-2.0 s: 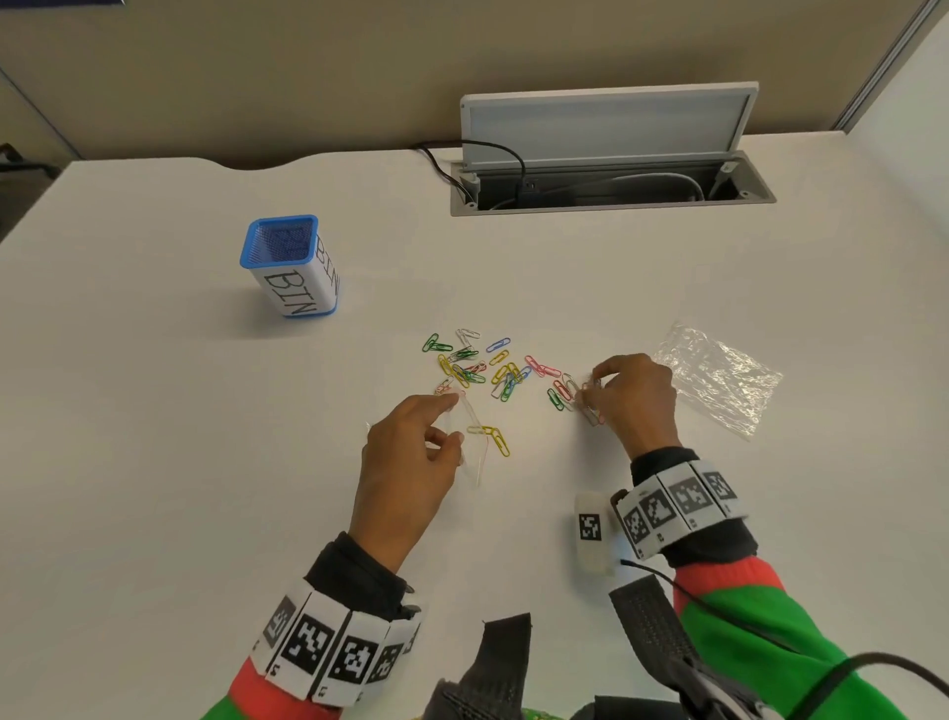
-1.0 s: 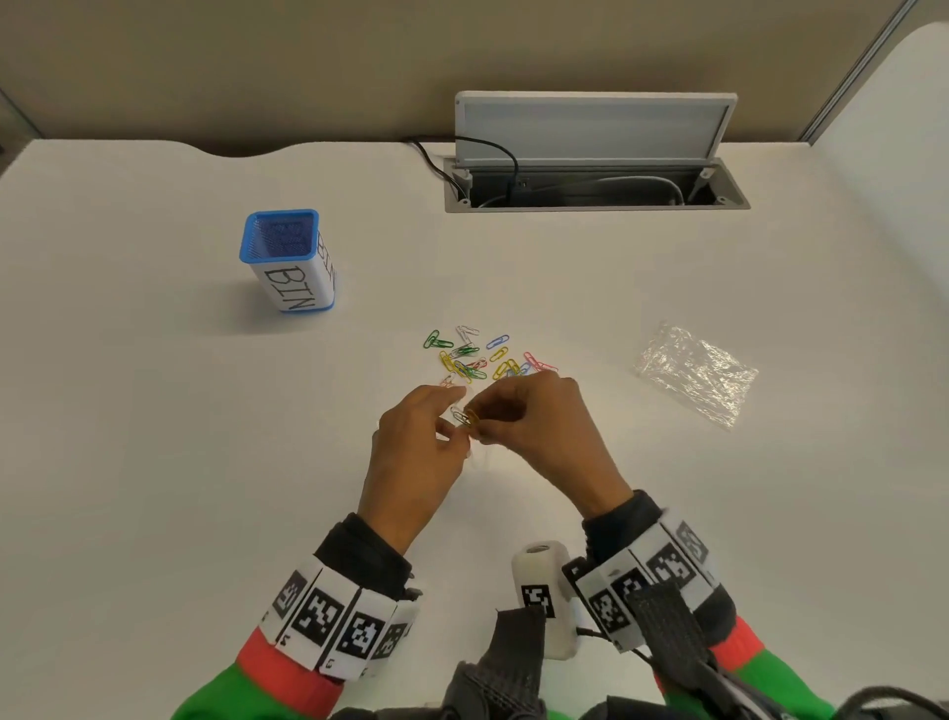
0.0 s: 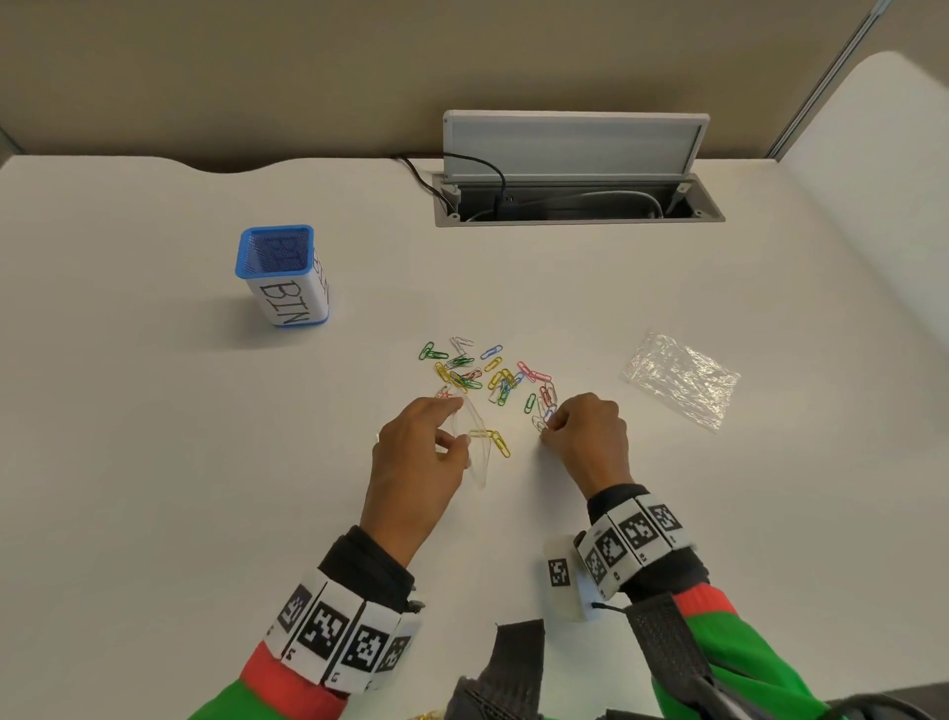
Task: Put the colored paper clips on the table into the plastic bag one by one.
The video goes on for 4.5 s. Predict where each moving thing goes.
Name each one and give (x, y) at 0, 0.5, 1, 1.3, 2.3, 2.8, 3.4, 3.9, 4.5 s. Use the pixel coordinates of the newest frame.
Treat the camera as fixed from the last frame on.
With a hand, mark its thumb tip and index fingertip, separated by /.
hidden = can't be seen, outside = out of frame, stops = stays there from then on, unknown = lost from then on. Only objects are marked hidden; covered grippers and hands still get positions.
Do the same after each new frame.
small clear plastic bag: (472, 441) (475, 432) (469, 438) (462, 437) (457, 438) (453, 441) (459, 439) (433, 432) (436, 435)
yellow paper clip: (501, 445) (501, 445) (501, 445) (489, 435) (441, 433) stops
red paper clip: (546, 396) (546, 396) (546, 396) (534, 402) (494, 421) (430, 426) hidden hidden hidden
left hand: (469, 434)/(463, 395) (472, 435)/(464, 395) (464, 431)/(459, 394) (458, 433)/(452, 394) (454, 435)/(447, 394) (451, 431)/(446, 393) (452, 428)/(445, 392) (419, 419)/(415, 383) (425, 421)/(419, 388)
right hand: (548, 432)/(551, 431) (502, 419)/(503, 415) (527, 410)/(558, 422) (502, 435)/(539, 433) (513, 428)/(513, 412) (461, 430)/(452, 414) (466, 408)/(452, 399) (532, 419)/(518, 395) (500, 424)/(527, 420)

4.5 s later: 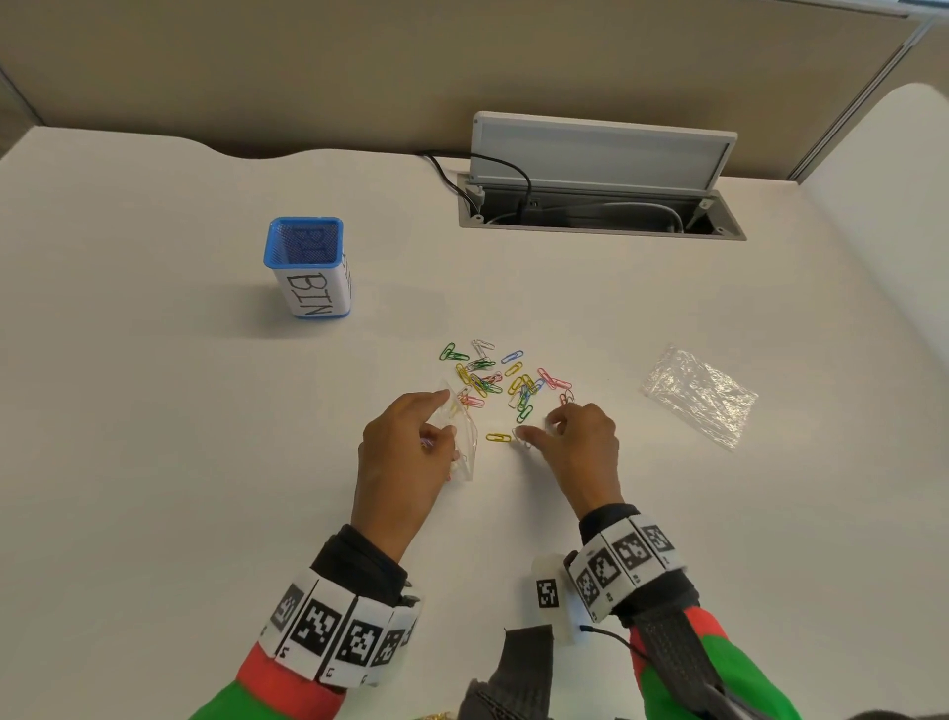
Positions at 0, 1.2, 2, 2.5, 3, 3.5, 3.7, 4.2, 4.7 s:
green paper clip: (523, 414) hidden (513, 418) (506, 439) (510, 457) (515, 479) (517, 473) (522, 458) (451, 425)
right hand: (520, 429)/(546, 427) (470, 422)/(469, 410) (535, 420)/(506, 411) (532, 423)/(508, 414) (506, 432)/(499, 430) (506, 463)/(516, 451) (515, 462)/(511, 461) (524, 449)/(522, 445) (478, 425)/(463, 413)

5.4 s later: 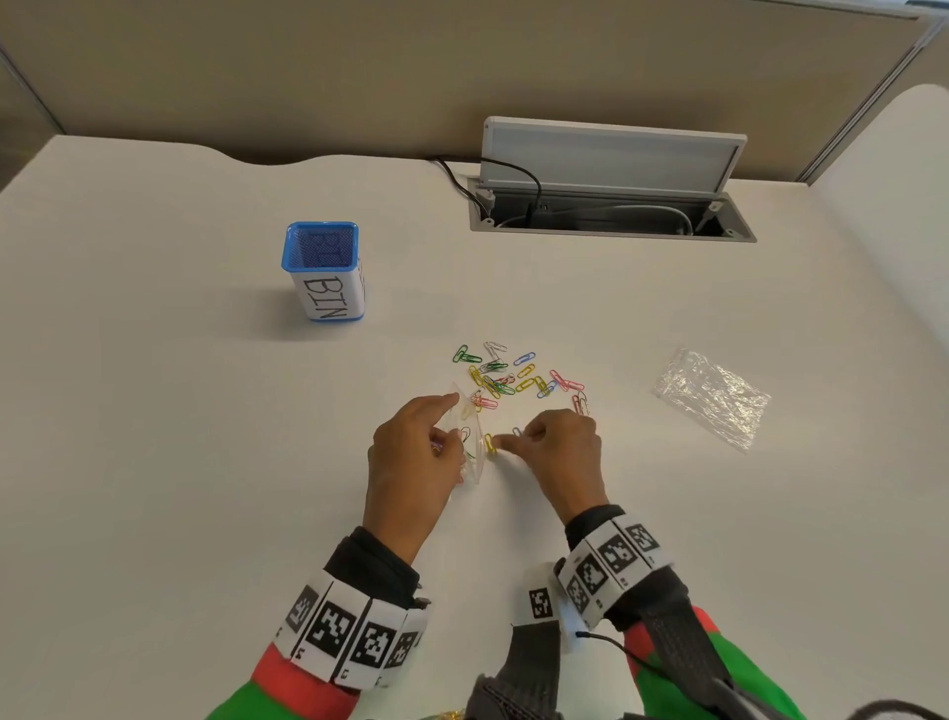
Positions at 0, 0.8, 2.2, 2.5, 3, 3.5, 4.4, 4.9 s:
yellow paper clip: (489, 442) (506, 418) hidden hidden hidden hidden hidden hidden
blue paper clip: (517, 432) hidden (504, 415) (506, 431) stops
left hand: (459, 427)/(458, 390) (461, 428)/(463, 393) (448, 422)/(449, 393) (462, 429)/(463, 399) (462, 432)/(464, 402) (470, 433)/(474, 403) (464, 428)/(462, 398) (465, 430)/(463, 399)
right hand: (493, 437)/(530, 450) (513, 425)/(511, 433) (537, 451)/(495, 432) (540, 439)/(532, 417) (532, 441)/(536, 443) (526, 422)/(527, 427) (502, 446)/(516, 420) (522, 452)/(521, 455)

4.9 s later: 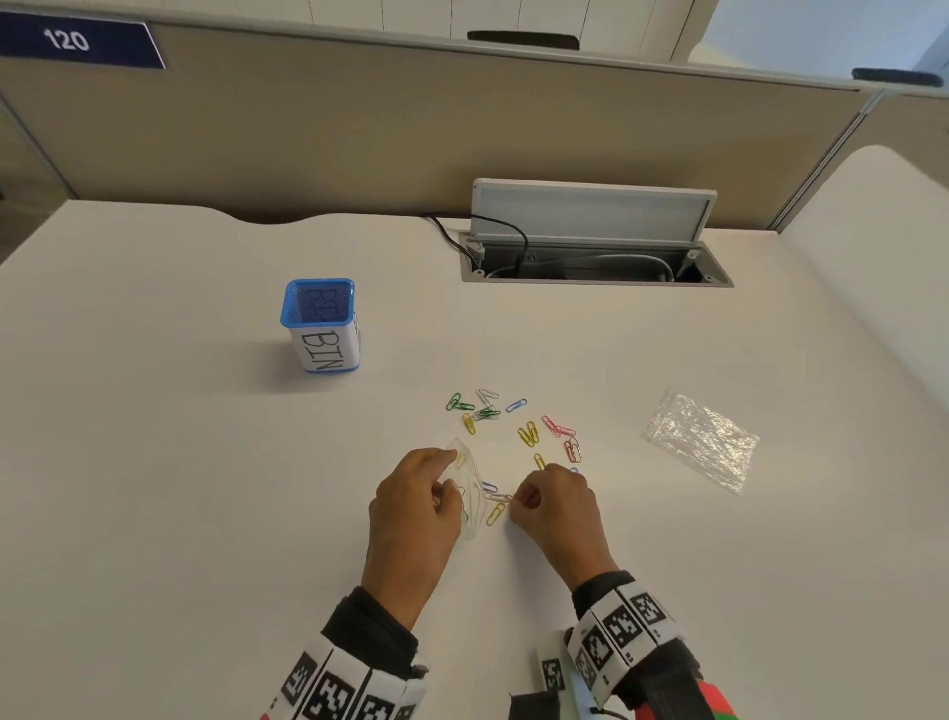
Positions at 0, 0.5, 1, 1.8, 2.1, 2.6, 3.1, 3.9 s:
right hand: (516, 501)/(515, 504) (473, 468)/(473, 471) (508, 479)/(531, 435) (536, 505)/(528, 505) (534, 506)/(531, 501) (466, 481)/(462, 473) (572, 445)/(561, 422) (544, 498)/(531, 500)

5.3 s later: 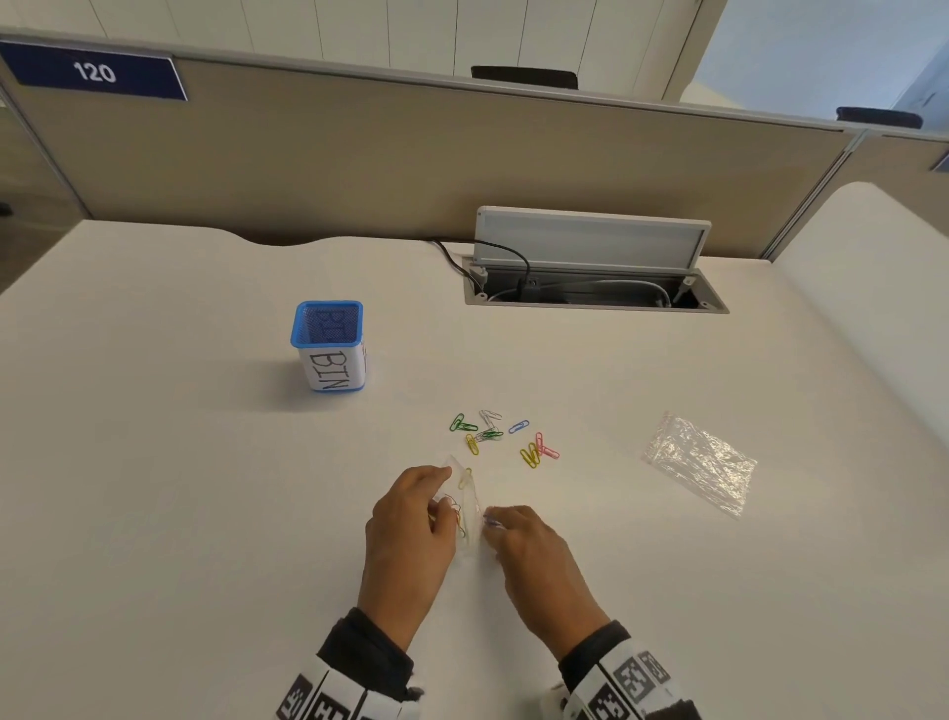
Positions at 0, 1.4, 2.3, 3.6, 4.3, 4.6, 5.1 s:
pink paper clip: (540, 442) (540, 442) (540, 442) (512, 509) (474, 485) (445, 523) hidden
yellow paper clip: (534, 453) (534, 453) (534, 453) (534, 453) (534, 453) (518, 474) (489, 514)
yellow paper clip: (528, 457) (528, 457) (528, 457) (528, 457) (528, 457) (517, 465) (495, 480)
left hand: (456, 499)/(449, 464) (436, 494)/(434, 459) (452, 501)/(446, 466) (440, 500)/(437, 465) stops
right hand: (489, 545)/(473, 519) (468, 515)/(451, 465) (469, 486)/(469, 486) (523, 508)/(506, 480) (471, 498)/(477, 501) (455, 487)/(454, 493) (493, 511)/(494, 515)

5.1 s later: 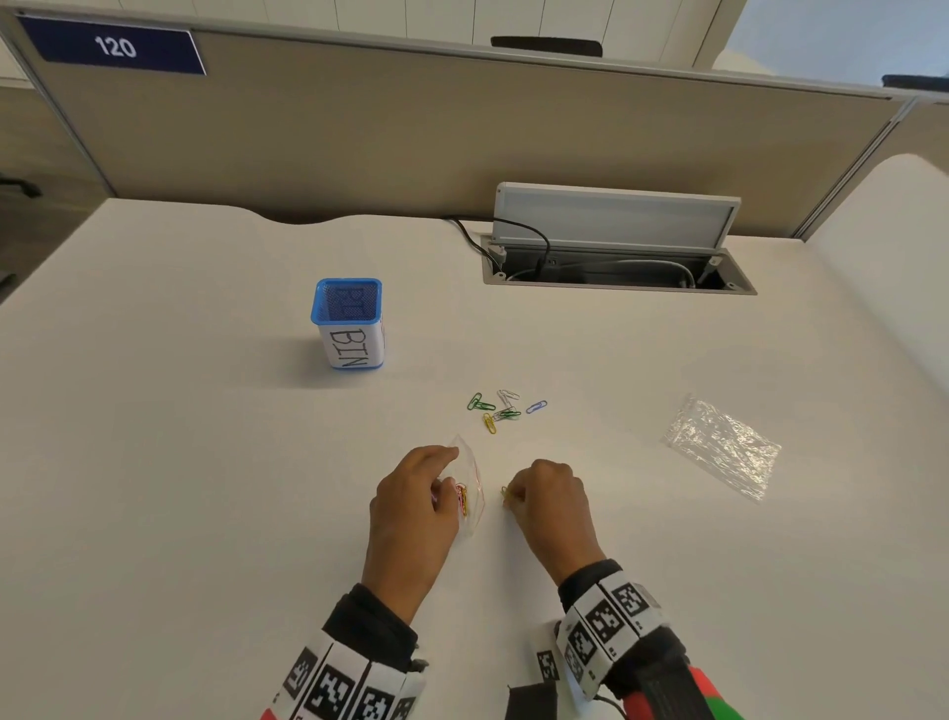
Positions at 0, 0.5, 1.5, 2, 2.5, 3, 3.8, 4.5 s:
yellow paper clip: (506, 491) (490, 462) hidden hidden hidden hidden hidden hidden
yellow paper clip: (512, 457) (490, 473) hidden hidden hidden hidden hidden hidden
yellow paper clip: (489, 423) (489, 423) (489, 423) (479, 423) hidden hidden hidden (519, 488)
green paper clip: (509, 414) (509, 414) (505, 421) (514, 451) (524, 484) (538, 529) (522, 505) (510, 486)
right hand: (510, 489)/(511, 493) (490, 463)/(488, 461) (517, 472)/(513, 426) (492, 461)/(483, 416) (539, 538)/(533, 529) (496, 456)/(492, 444) (537, 522)/(509, 476) (516, 497)/(520, 475)

